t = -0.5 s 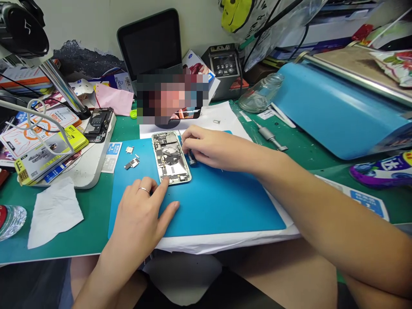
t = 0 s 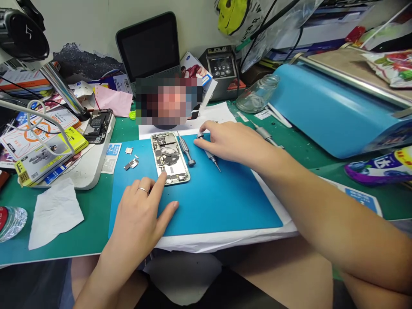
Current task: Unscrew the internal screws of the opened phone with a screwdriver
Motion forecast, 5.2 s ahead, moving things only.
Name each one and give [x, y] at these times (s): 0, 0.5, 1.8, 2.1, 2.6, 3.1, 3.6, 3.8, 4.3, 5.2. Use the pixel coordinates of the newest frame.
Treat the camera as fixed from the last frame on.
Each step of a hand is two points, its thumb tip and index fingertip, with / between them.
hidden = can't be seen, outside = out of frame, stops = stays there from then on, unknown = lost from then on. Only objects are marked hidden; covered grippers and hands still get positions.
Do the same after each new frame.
light gray precision screwdriver: [209, 154] [208, 147] [178, 168] [178, 170] [181, 171] [182, 172] stops
left hand: [174, 199]/[167, 174] [175, 200]/[164, 172] [172, 200]/[163, 201] [172, 200]/[163, 199] [167, 197]/[164, 197] [167, 196]/[165, 199] stops
right hand: [199, 139]/[202, 133] [202, 132]/[195, 128] [174, 180]/[171, 163] [173, 183]/[171, 167] [177, 183]/[178, 165] [177, 184]/[178, 168] [178, 184]/[178, 168] [179, 184]/[177, 168] [180, 184]/[178, 167] [177, 185]/[178, 173]

